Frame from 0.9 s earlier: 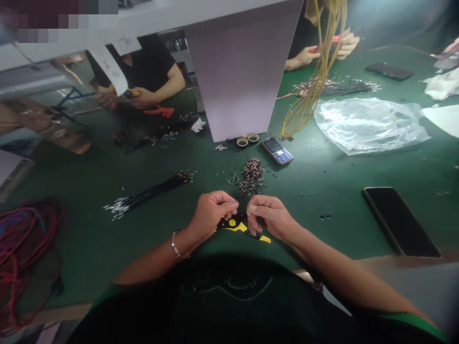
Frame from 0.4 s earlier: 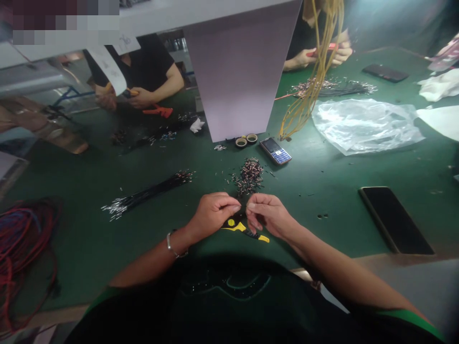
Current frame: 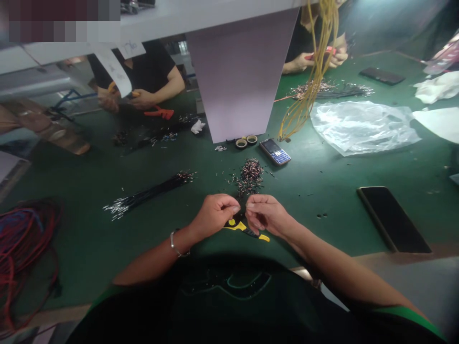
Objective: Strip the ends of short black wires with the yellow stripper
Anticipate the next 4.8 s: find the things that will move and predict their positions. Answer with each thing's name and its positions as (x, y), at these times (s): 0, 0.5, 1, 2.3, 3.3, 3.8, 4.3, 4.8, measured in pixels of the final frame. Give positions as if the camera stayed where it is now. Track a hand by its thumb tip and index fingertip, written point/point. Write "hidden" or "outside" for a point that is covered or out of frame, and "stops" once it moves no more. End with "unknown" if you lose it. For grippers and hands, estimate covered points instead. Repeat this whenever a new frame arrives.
yellow and black wire stripper: (237, 225) (237, 225) (233, 222) (256, 199) (250, 210) (248, 213) stops
short black wire: (242, 208) (233, 199) (204, 195) (221, 192) (220, 196) (219, 199) stops
left hand: (237, 207)/(238, 213) (227, 196)/(226, 200) (203, 195)/(203, 196) (218, 194)/(221, 194) (219, 200)/(222, 198) (217, 203)/(221, 200) stops
right hand: (246, 206)/(251, 214) (247, 204)/(251, 210) (243, 231)/(234, 215) (262, 227)/(247, 208) (250, 246)/(235, 224) (250, 248)/(235, 227) (246, 249)/(237, 231) (244, 245)/(245, 239)

